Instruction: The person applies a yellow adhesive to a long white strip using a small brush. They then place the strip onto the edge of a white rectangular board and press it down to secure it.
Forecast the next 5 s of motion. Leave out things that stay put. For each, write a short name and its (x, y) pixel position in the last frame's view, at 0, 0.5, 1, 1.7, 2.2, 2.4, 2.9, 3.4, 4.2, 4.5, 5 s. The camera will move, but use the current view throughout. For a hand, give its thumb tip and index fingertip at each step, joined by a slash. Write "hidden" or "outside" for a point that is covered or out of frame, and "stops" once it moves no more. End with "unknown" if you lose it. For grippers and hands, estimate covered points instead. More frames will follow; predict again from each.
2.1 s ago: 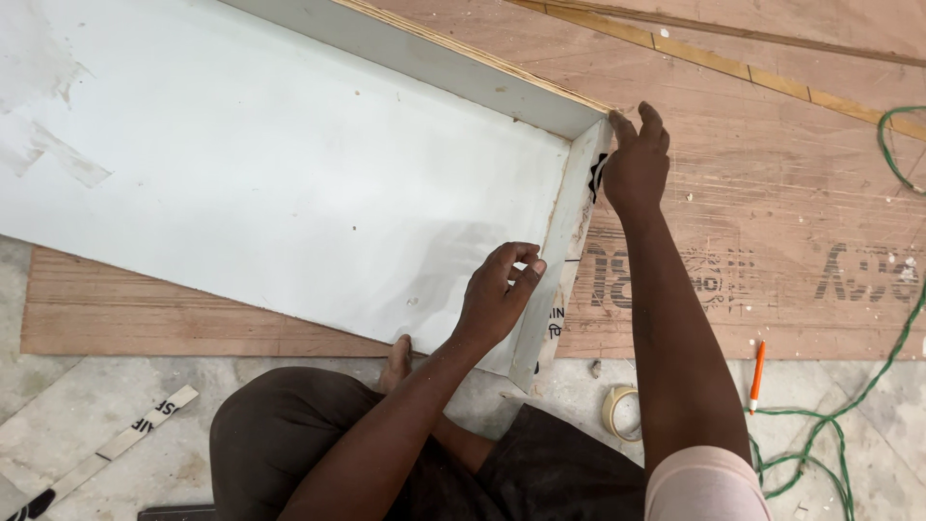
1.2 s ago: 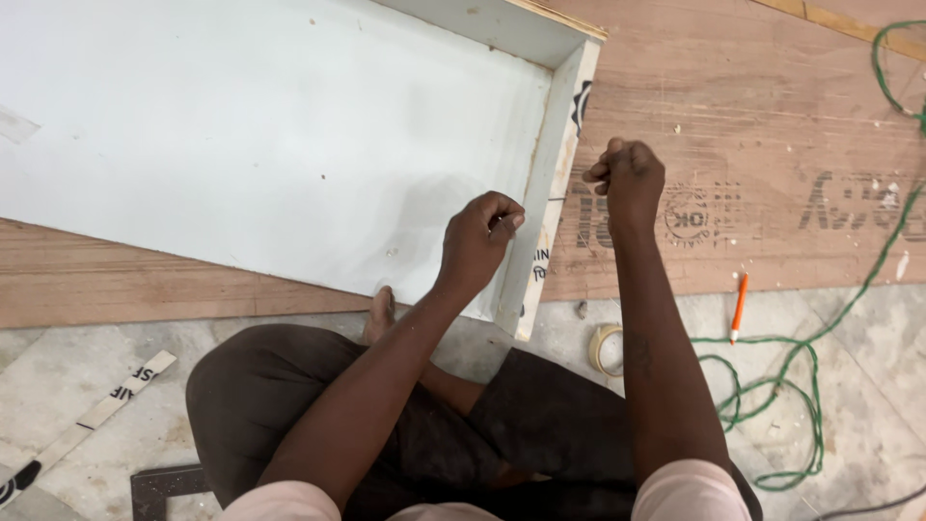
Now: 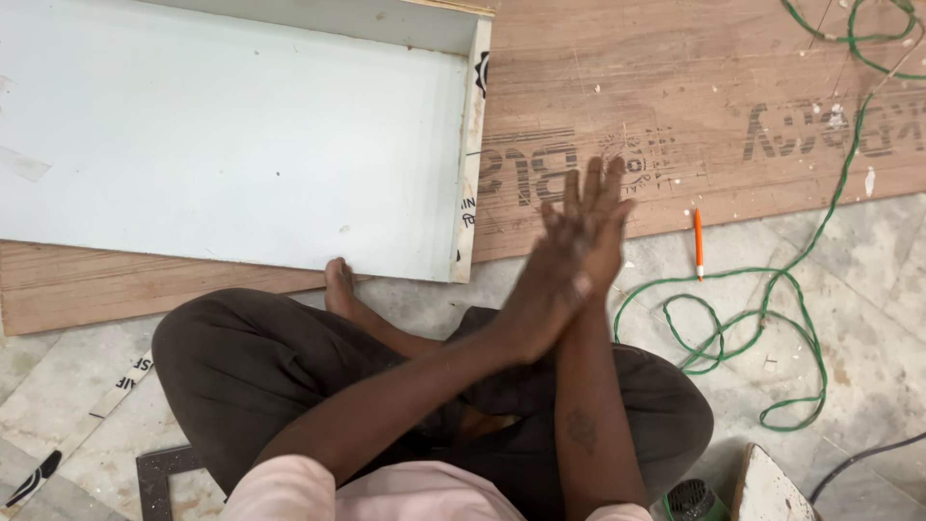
white laminate strip with black gear logo and lettering: (473, 148) (473, 148) (474, 150) (452, 153) (452, 153) (452, 153) (452, 153) (452, 153) (490, 158) stops
left hand: (579, 272)/(586, 214) (467, 187)/(448, 162) (481, 261)/(462, 229) (459, 236)/(459, 232) (512, 223)/(510, 207) (536, 214)/(541, 203) (510, 114)/(543, 165) (607, 201)/(603, 150) (488, 233)/(466, 203) stops
right hand: (639, 201)/(619, 158) (513, 204)/(521, 193) (485, 225)/(493, 217) (524, 203)/(518, 230) (545, 203)/(537, 226) (560, 194)/(534, 209) (514, 209)/(513, 174) (575, 192)/(554, 155) (481, 197)/(523, 163) (483, 146)/(524, 117) (481, 182)/(511, 156)

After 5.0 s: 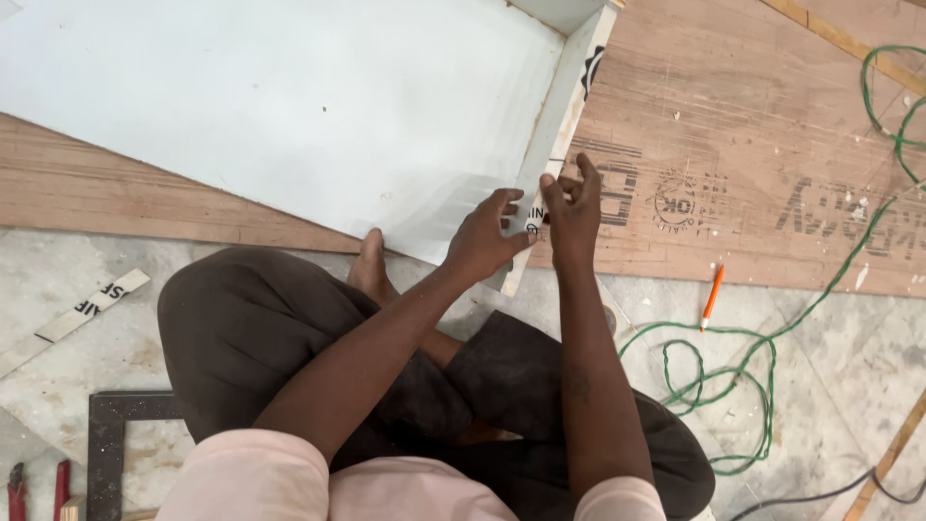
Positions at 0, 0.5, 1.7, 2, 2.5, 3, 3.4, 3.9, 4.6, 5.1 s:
left hand: (536, 240)/(518, 197) (537, 239)/(520, 193) (530, 238)/(519, 197) (527, 234)/(523, 177) (533, 231)/(526, 168) (531, 219)/(535, 169) stops
right hand: (547, 180)/(583, 159) (563, 133)/(583, 119) (605, 12)/(606, 34) (592, 34)/(603, 32) (587, 35)/(605, 30) (603, 48)/(608, 29) (605, 68)/(598, 36) (612, 69)/(598, 32) (607, 58)/(598, 16) (623, 55)/(621, 10)

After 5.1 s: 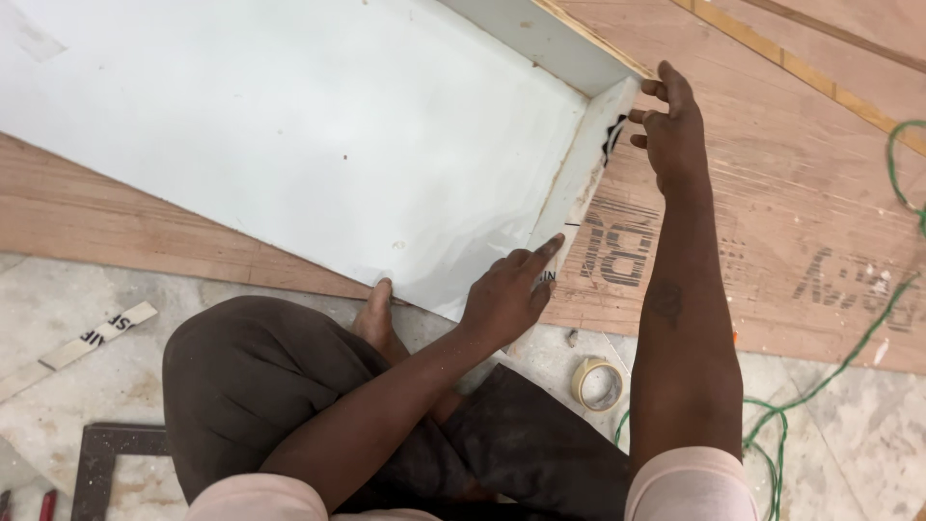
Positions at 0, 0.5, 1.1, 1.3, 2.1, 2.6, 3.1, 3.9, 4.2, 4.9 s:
right hand: (655, 121)/(657, 76) (651, 134)/(654, 100) (620, 113)/(643, 97) (612, 113)/(639, 100) (618, 110)/(641, 98) (619, 107)/(639, 97) (644, 154)/(642, 109) (635, 131)/(643, 87) (630, 155)/(640, 105) (629, 160)/(631, 109)

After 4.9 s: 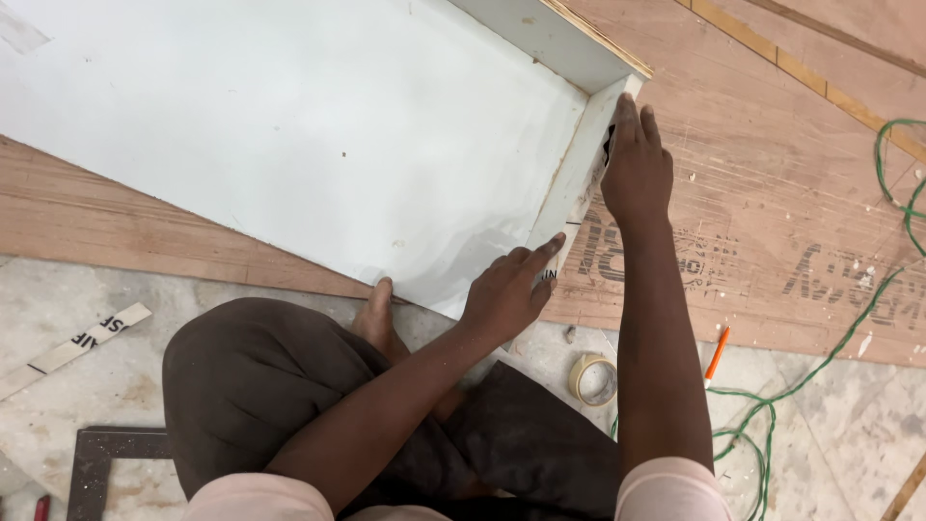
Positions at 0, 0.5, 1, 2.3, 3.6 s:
left hand: (551, 284)/(558, 234) (552, 283)/(559, 233) (555, 282)/(563, 230) (561, 284)/(569, 233) (565, 241)/(546, 239)
right hand: (627, 153)/(630, 100) (596, 227)/(597, 174) (604, 227)/(602, 168) (632, 193)/(630, 128) (572, 237)/(580, 226)

